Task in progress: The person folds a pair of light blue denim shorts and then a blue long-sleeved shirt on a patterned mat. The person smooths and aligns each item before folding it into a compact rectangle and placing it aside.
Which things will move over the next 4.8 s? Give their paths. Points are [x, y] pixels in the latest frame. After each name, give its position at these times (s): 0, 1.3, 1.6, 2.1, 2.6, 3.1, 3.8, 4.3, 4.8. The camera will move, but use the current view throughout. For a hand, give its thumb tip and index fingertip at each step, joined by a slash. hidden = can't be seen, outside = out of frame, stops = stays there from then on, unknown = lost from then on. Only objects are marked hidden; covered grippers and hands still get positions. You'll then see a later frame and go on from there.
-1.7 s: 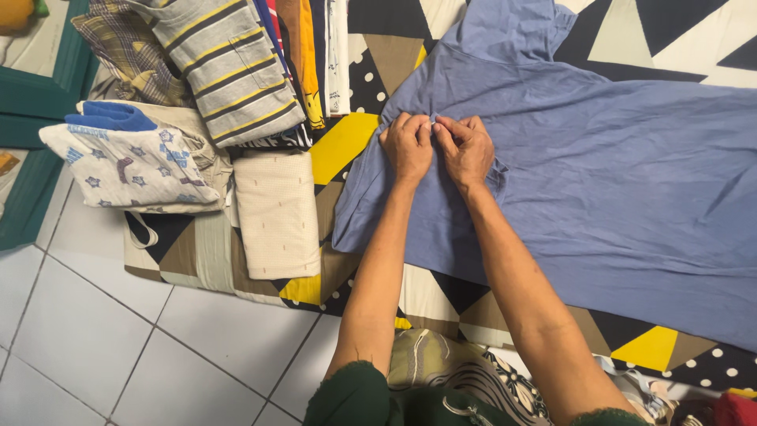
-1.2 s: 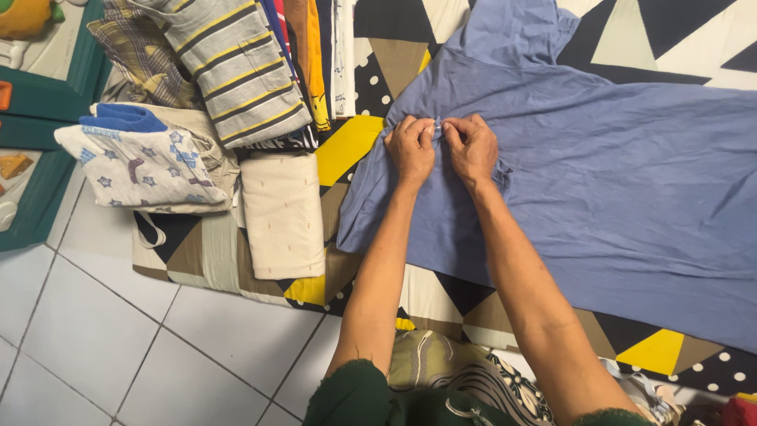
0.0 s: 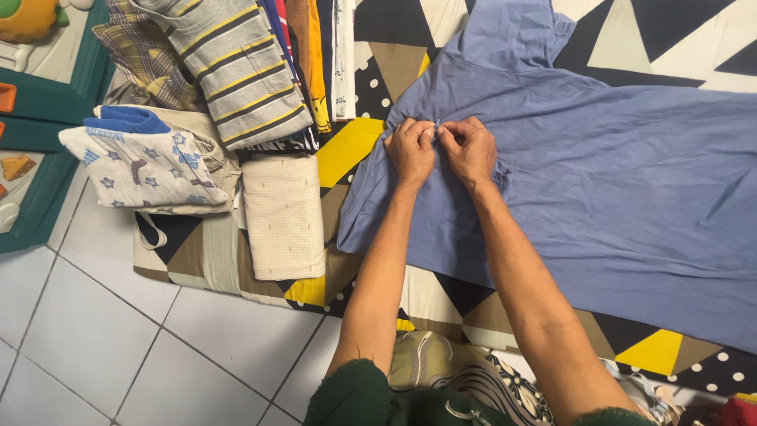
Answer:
blue T-shirt: [565, 187] [582, 205] [583, 211] [579, 220] [575, 225] [572, 220] [575, 223] [577, 217] [578, 226]
left hand: [431, 128]/[431, 127] [423, 126]/[421, 124] [423, 150]/[412, 143] [415, 192]/[403, 177] [355, 240]/[348, 239] [454, 246]/[446, 228] [350, 188]/[404, 190] [395, 196]/[397, 183] [465, 232]/[452, 198]
right hand: [442, 129]/[445, 126] [479, 176]/[498, 170] [486, 194]/[504, 185] [489, 201]/[493, 195] [482, 215]/[486, 203] [482, 210]/[485, 201] [485, 243]/[470, 228] [500, 230]/[486, 221] [472, 246]/[492, 211]

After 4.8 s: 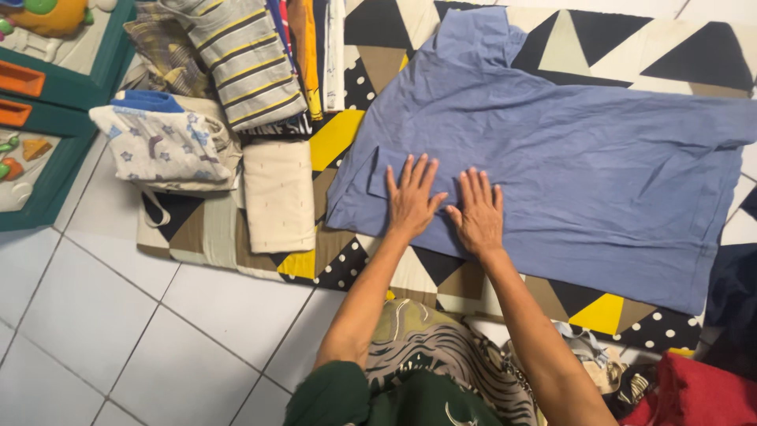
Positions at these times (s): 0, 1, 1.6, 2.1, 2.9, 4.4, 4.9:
blue T-shirt: [541, 178] [547, 166] [534, 174] [527, 167] [546, 155] [545, 195] [530, 197]
left hand: [445, 187]/[433, 156] [383, 109]/[386, 94] [369, 110]/[353, 103] [433, 70]/[401, 43] [437, 8]/[422, 14] [390, 165]/[388, 156] [405, 153]/[383, 153]
right hand: [451, 203]/[469, 170] [547, 173]/[591, 156] [547, 180]/[591, 161] [661, 140]/[701, 118] outside [735, 248]/[731, 233] [644, 222]/[651, 209]

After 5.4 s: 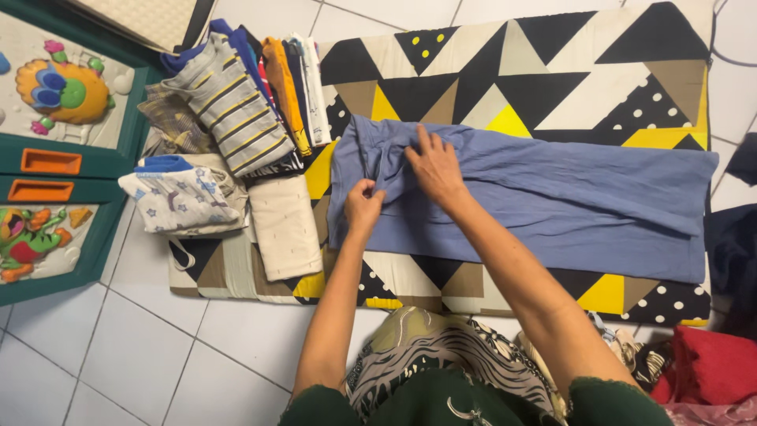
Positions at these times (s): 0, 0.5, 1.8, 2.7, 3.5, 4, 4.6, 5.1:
blue T-shirt: [515, 198] [501, 200] [507, 188] [506, 195] [505, 192] stops
left hand: [383, 193]/[374, 189] [363, 206]/[355, 200] [364, 117]/[353, 125] [351, 111]/[350, 121] [353, 110]/[351, 124] [338, 115]/[342, 116] [350, 113]/[343, 108] [453, 146]/[454, 135]
right hand: [418, 164]/[410, 152] [446, 205]/[444, 198] [389, 227]/[385, 216] [417, 202]/[428, 180] [672, 155]/[666, 140] [685, 157]/[694, 154] [660, 153]/[670, 138] [530, 181]/[525, 166]

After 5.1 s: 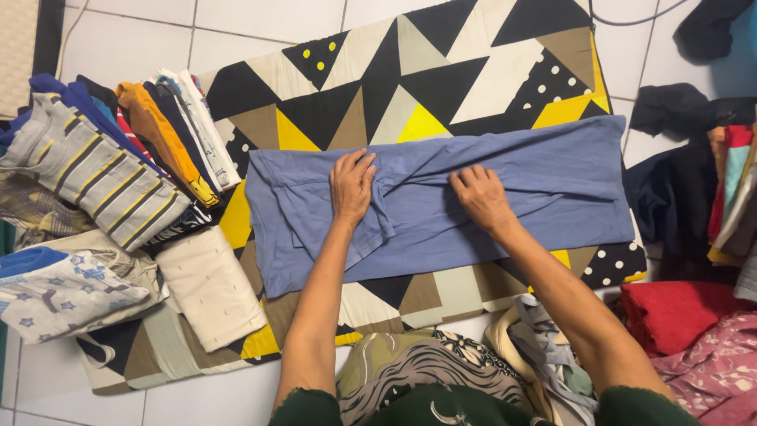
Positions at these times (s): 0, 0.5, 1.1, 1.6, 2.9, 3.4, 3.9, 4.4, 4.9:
blue T-shirt: [438, 204] [439, 201] [449, 200] [451, 200] [448, 199] [448, 199] [448, 199] [455, 196] [441, 199]
left hand: [375, 167]/[374, 154] [383, 173]/[377, 153] [412, 155]/[403, 140] [418, 143]/[415, 137] [408, 138]/[396, 140] [517, 185]/[520, 146] [481, 221]/[473, 183] [313, 238]/[301, 243] [301, 245]/[300, 253]
right hand: [462, 187]/[454, 173] [531, 184]/[524, 175] [582, 200]/[581, 177] [613, 188]/[612, 182] [583, 145]/[634, 134] [582, 148]/[618, 124] [575, 157]/[610, 135] [390, 206]/[393, 208] [374, 208]/[385, 211]

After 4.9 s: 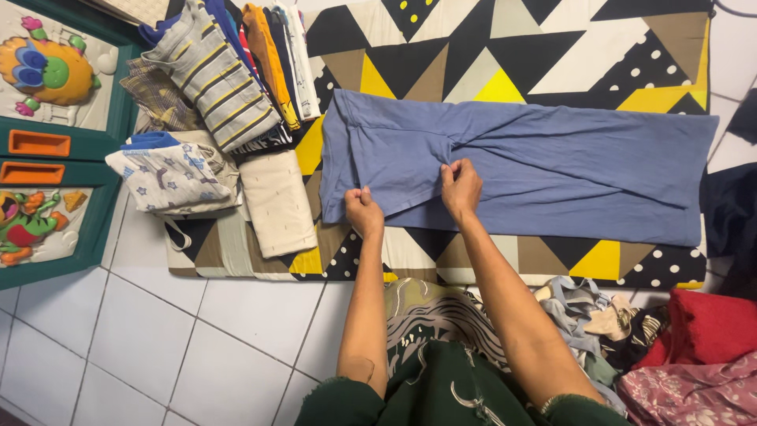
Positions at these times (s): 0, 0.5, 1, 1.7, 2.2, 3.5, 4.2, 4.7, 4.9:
blue T-shirt: [511, 169] [517, 174] [517, 174] [508, 176] [479, 169] [453, 173] stops
left hand: [366, 188]/[362, 195] [410, 183]/[387, 170] [565, 213]/[558, 148] [580, 200]/[605, 176] [566, 156]/[576, 154] [532, 181]/[527, 152] [538, 175]/[519, 139] [520, 172]/[501, 167] [529, 173]/[513, 168]
right hand: [443, 167]/[452, 172] [483, 174]/[501, 163] [645, 203]/[701, 192] [690, 205]/[718, 219] [577, 185]/[586, 176] [554, 135]/[584, 105] [563, 194]/[598, 175] [552, 203]/[593, 182] [516, 213]/[562, 186]

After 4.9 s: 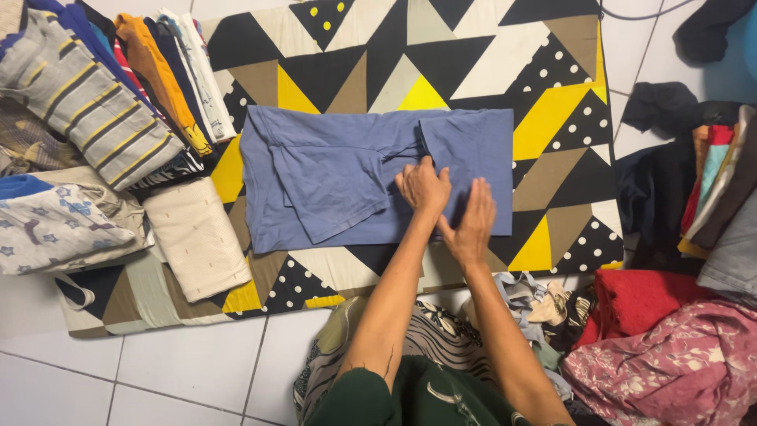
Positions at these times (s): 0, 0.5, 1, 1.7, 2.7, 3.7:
blue T-shirt: [378, 178] [414, 176] [395, 177] [366, 179] [371, 186] [375, 173]
left hand: [449, 170]/[434, 165] [510, 181]/[504, 147] [496, 229]/[495, 170] [484, 247]/[474, 208] [467, 232]/[455, 197] [444, 158]/[411, 115]
right hand: [442, 211]/[480, 181] [568, 177]/[574, 172] [514, 181]/[521, 167] [410, 188]/[421, 169] [455, 184]/[468, 155] [494, 104]/[498, 103]

